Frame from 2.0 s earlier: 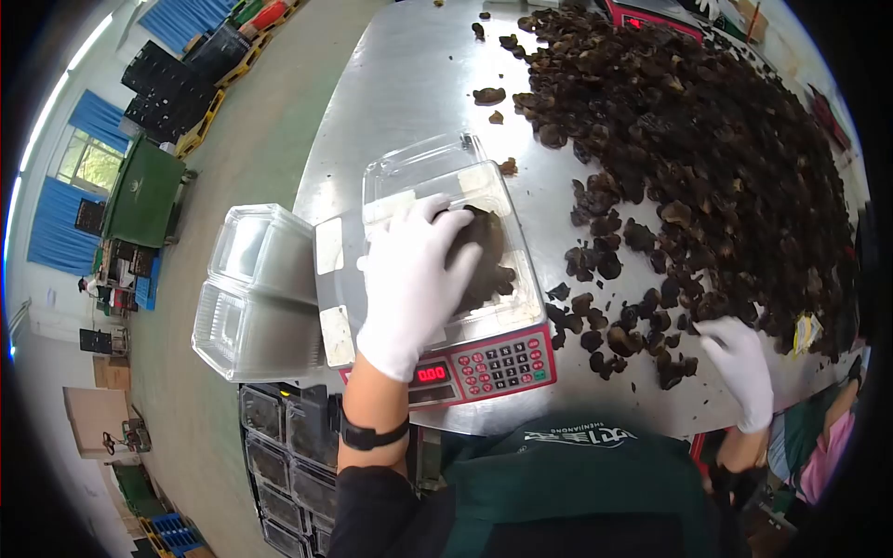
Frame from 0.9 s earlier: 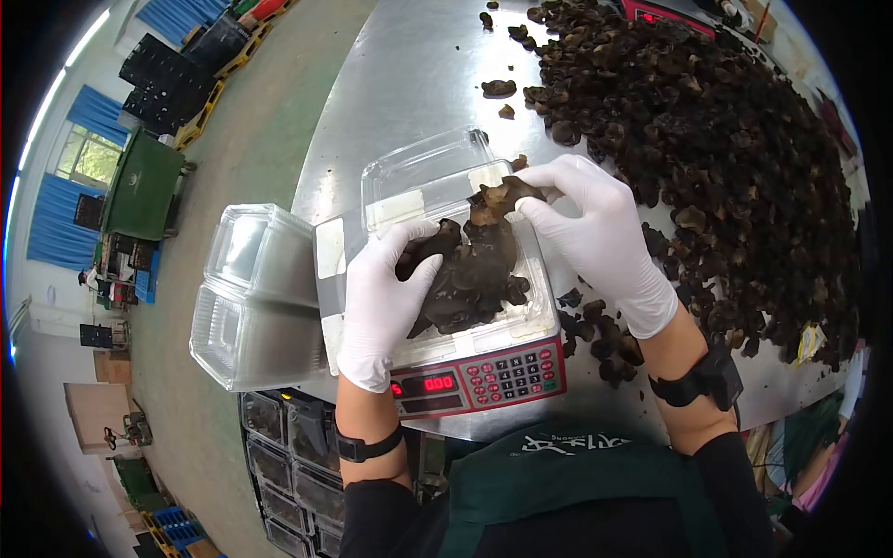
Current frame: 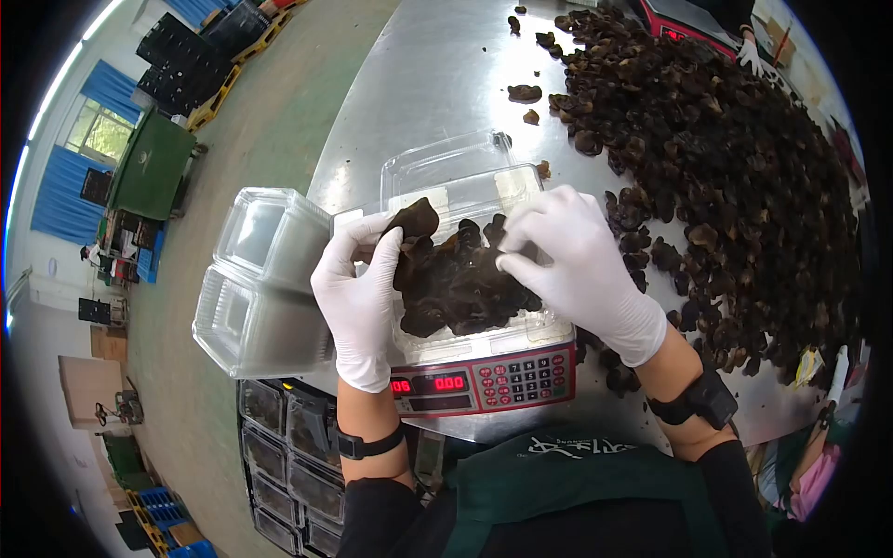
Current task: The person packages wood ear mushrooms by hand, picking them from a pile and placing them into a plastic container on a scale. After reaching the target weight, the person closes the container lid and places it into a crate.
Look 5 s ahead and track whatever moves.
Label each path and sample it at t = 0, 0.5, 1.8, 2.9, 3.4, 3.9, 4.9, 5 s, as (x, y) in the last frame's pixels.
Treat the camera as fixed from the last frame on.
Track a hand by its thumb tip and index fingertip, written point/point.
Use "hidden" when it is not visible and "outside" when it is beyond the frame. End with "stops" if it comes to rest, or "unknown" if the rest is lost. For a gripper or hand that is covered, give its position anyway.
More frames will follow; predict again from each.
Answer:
clear plastic clamshell container: (467, 265) (467, 265) (467, 265) (470, 262) (472, 259) (465, 268) (650, 329) (691, 317)
dark wood ear mushroom piece: (413, 219) (422, 259) hidden hidden hidden hidden hidden hidden
dark wood ear mushroom clump: hidden hidden hidden (632, 293) (621, 376) hidden hidden hidden
left hand: (395, 234)/(390, 219) (438, 256)/(439, 236) (205, 188)/(270, 88) (363, 168)/(361, 166) (383, 165)/(364, 129) (392, 327)/(375, 289) (515, 500)/(485, 440) outside/(425, 463)
right hand: (515, 258)/(519, 257) (518, 221)/(501, 218) (556, 310)/(540, 297) (647, 271)/(618, 270) (615, 323)/(578, 344) (545, 301)/(558, 311) (717, 387)/(708, 373) (754, 402)/(737, 372)

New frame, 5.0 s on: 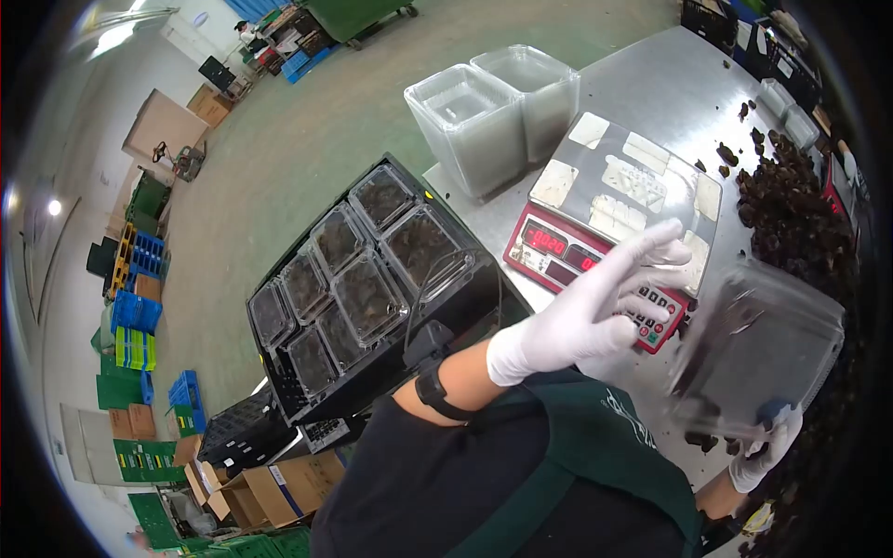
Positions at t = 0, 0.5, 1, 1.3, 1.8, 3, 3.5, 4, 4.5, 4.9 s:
clear plastic clamshell container: (756, 352) (757, 357) (695, 397) (349, 328) (323, 353) (323, 353) (323, 353) (323, 353) (323, 353) hidden
dark wood ear mushroom clump: hidden hidden hidden (769, 357) (728, 389) hidden hidden hidden hidden hidden
left hand: (646, 354)/(666, 231) (709, 405)/(727, 330) (647, 426)/(673, 340) (322, 356)/(315, 325) (449, 289)/(442, 271) (666, 484)/(672, 484) (679, 478)/(685, 476) (673, 470)/(677, 469) (689, 477)/(689, 478) (733, 438)/(732, 436)
right hand: (779, 419)/(772, 398) (817, 359)/(808, 337) (824, 393)/(811, 407) (793, 320)/(778, 340) (752, 349)/(731, 363) (624, 412)/(623, 381) (617, 534)/(594, 535) (575, 547)/(549, 522) (656, 526)/(648, 524) (636, 490)/(629, 453)

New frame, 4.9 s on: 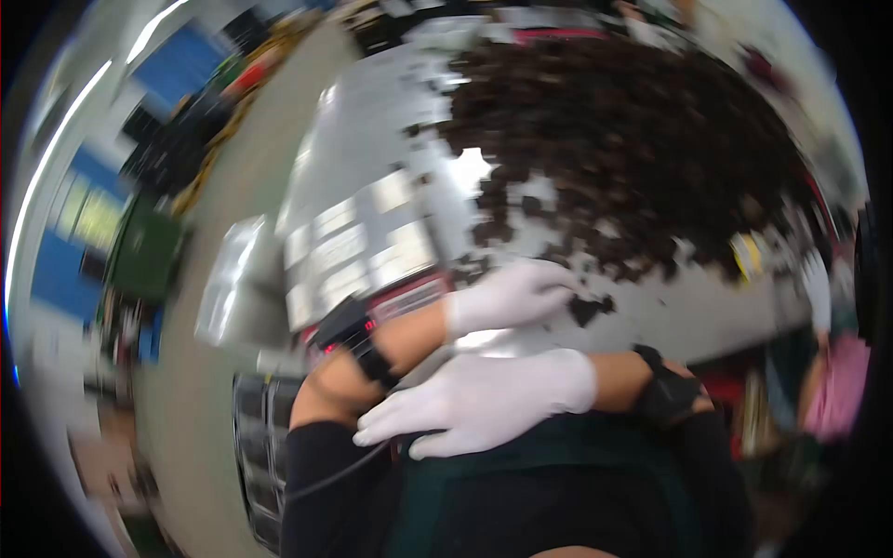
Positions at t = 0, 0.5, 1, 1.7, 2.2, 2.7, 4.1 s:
clear plastic clamshell container: hidden hidden hidden (249, 279) (247, 272) (376, 226) (391, 232)
left hand: (565, 296)/(573, 292) (558, 259)/(567, 248) (444, 296)/(453, 275) (233, 295)/(233, 308) (237, 278)/(230, 273) (364, 256)/(353, 227) (566, 308)/(560, 309)
right hand: (421, 445)/(369, 431) (466, 349)/(457, 347) (627, 281)/(619, 282) (658, 256)/(655, 252) (662, 205)/(673, 186) (626, 146)/(630, 142) (658, 219)/(667, 203)

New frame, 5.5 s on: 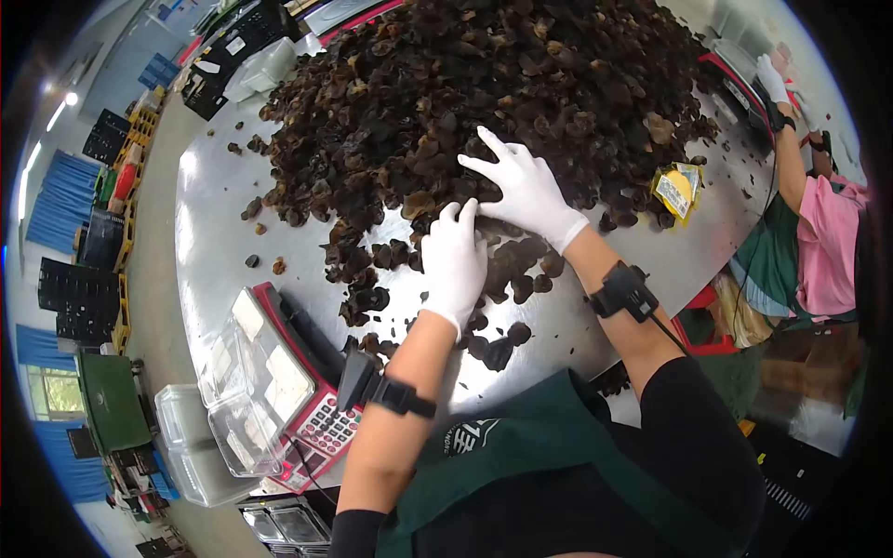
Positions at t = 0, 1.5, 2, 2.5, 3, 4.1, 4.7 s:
clear plastic clamshell container: (255, 391) (238, 423) (237, 401) (244, 391) stops
large handful of wood ear mushrooms: (491, 209) (363, 280) (254, 345) (234, 382) (246, 399) stops
brown wood ear mushroom clump: hidden hidden hidden hidden (196, 437) (317, 451) (298, 453)
left hand: (475, 238)/(472, 204) (251, 509)/(236, 508) (264, 478)/(248, 457) (198, 419)/(177, 407) (201, 438)/(202, 427) (326, 445)/(327, 440) (304, 450)/(302, 448)
right hand: (484, 207)/(469, 163) (314, 283)/(293, 283) (209, 371)/(210, 375) (195, 399)/(198, 401) (191, 396)/(186, 388) (309, 439)/(297, 435) (285, 429)/(287, 427)

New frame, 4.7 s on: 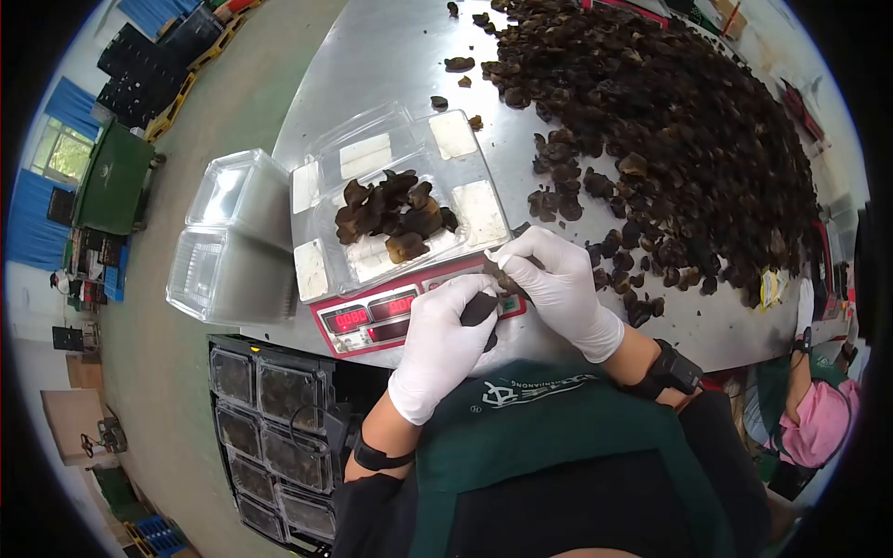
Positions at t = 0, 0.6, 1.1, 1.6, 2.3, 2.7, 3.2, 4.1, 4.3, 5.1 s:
brown wood ear mushroom clump: (486, 300) (439, 333) (374, 354) (360, 324) (499, 261) (578, 285) (636, 306) (502, 237) hidden hidden
handful of wood ear mushrooms: hidden hidden hidden hidden hidden hidden hidden hidden (720, 254) (704, 223)
left hand: (492, 300)/(492, 296) (454, 325)/(447, 315) (393, 341)/(399, 332) (307, 302)/(357, 264) (489, 279)/(494, 241) (570, 293)/(578, 279) (629, 295)/(642, 290) (497, 236)/(506, 213) (394, 217)/(377, 187) (414, 232)/(394, 190)
right hand: (501, 262)/(502, 261) (445, 310)/(432, 295) (379, 260)/(365, 242) (387, 327)/(348, 307) (510, 255)/(477, 251) (577, 278)/(563, 287) (642, 297)/(628, 303) (660, 288)/(653, 278) (701, 271)/(723, 243) (719, 196)/(705, 196)

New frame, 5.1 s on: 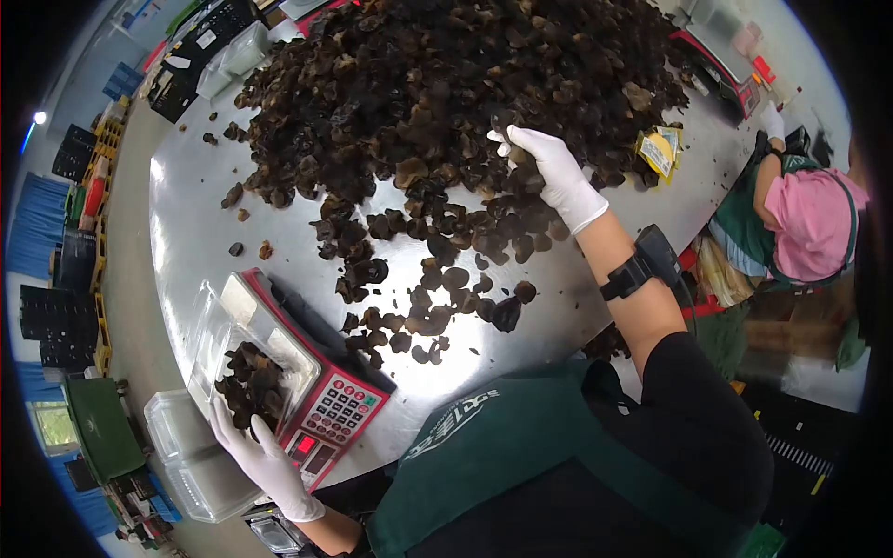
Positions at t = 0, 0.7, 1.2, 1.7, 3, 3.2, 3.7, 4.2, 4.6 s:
handful of wood ear mushrooms: (519, 165) (216, 326) (246, 387) (268, 372) (268, 372) (268, 372) (268, 372) hidden hidden
small handful of wood ear mushrooms: hidden hidden hidden hidden (451, 262) (437, 297) (401, 311) (232, 436) (236, 414)
left hand: (249, 418)/(219, 399) (233, 438)/(197, 425) (217, 422)/(200, 410) (277, 423)/(236, 396) (222, 473)/(197, 463) (223, 469)/(199, 457) (242, 455)/(216, 440) (224, 452)/(197, 434) (240, 436)/(206, 418)
right hand: (506, 130)/(494, 143) (184, 332)/(203, 358) (228, 416)/(221, 403) (400, 381)/(400, 375) (443, 246)/(448, 243) (424, 290)/(418, 273) (372, 300)/(378, 316) (234, 431)/(217, 421) (279, 335)/(242, 306)

